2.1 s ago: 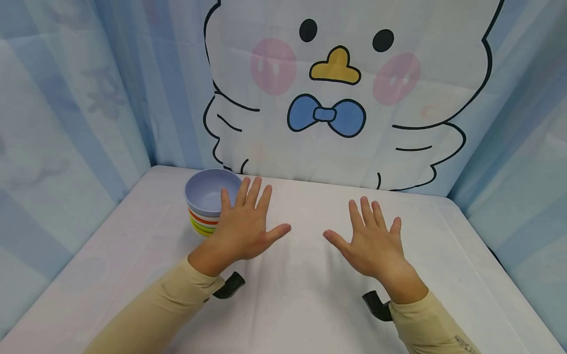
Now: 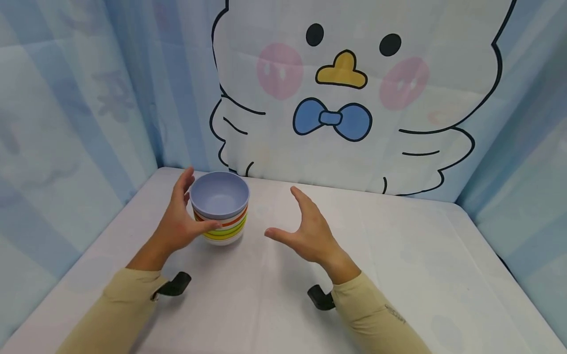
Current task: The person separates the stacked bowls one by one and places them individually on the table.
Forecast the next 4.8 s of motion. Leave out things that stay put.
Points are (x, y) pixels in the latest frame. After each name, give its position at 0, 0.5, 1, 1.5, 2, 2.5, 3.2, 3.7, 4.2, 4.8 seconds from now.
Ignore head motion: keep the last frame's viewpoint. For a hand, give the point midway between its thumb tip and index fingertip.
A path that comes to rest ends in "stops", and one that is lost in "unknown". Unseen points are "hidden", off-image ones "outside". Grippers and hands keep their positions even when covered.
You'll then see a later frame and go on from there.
lavender-blue bowl: (220, 195) (220, 195) (220, 195) (214, 196) (214, 195) (220, 184) (269, 172) (289, 186) (287, 201) (282, 212)
right hand: (280, 207) (253, 201) (237, 192) (228, 193) (230, 191) (238, 184) (282, 175) (299, 187) (298, 202) (293, 213)

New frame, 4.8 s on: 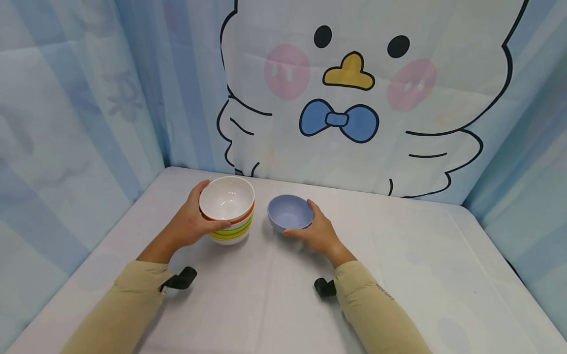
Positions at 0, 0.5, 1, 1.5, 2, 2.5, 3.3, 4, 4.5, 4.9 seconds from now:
right hand: (299, 214) (298, 217) (298, 218) (298, 218) (302, 209) (277, 200) (239, 197) (236, 197) (237, 193) (243, 188)

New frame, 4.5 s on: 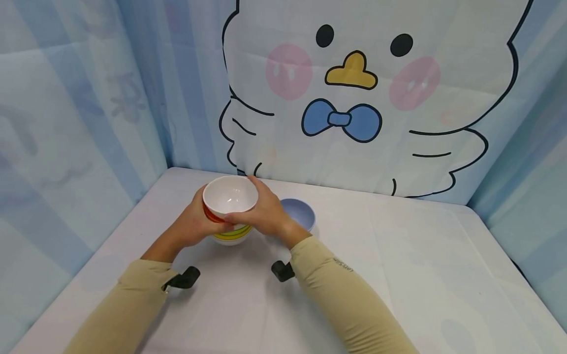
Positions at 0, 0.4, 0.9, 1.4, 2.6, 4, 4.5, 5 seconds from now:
white bowl: (230, 197) (235, 192) (262, 186) (302, 190) (347, 221) (337, 226) stops
right hand: (239, 193) (245, 188) (272, 185) (311, 191) (355, 219) (345, 226) (345, 226) (348, 222)

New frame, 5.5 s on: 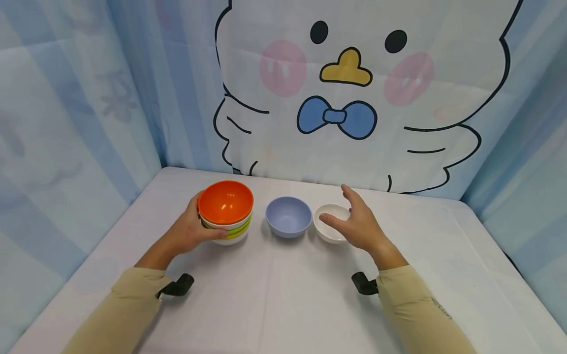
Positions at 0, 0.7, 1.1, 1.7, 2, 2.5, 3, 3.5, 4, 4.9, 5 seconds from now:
orange bowl: (226, 203) (226, 203) (225, 203) (225, 203) (226, 204) (230, 198) (244, 194) (276, 206) (289, 228) (292, 250) (292, 250)
right hand: (332, 199) (254, 198) (236, 200) (233, 199) (234, 198) (238, 194) (253, 191) (283, 204) (296, 227) (299, 248) (297, 248)

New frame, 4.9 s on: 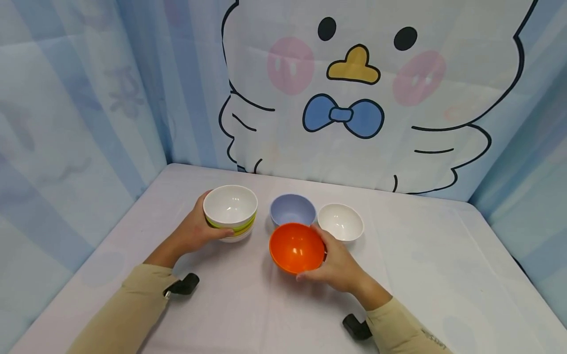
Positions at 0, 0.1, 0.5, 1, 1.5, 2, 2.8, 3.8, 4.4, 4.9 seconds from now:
right hand: (303, 247) (302, 248) (302, 251) (302, 251) (302, 252) (307, 242) (266, 199) (238, 202) (237, 200) (243, 193)

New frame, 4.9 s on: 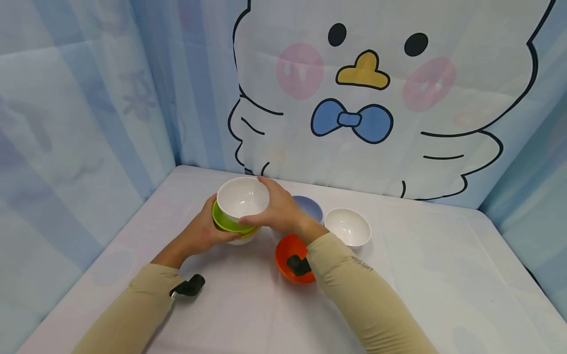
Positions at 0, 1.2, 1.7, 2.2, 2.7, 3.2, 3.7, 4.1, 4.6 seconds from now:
white bowl: (243, 199) (321, 224) (352, 255) (358, 270) (356, 267) stops
right hand: (252, 195) (326, 223) (356, 253) (363, 268) stops

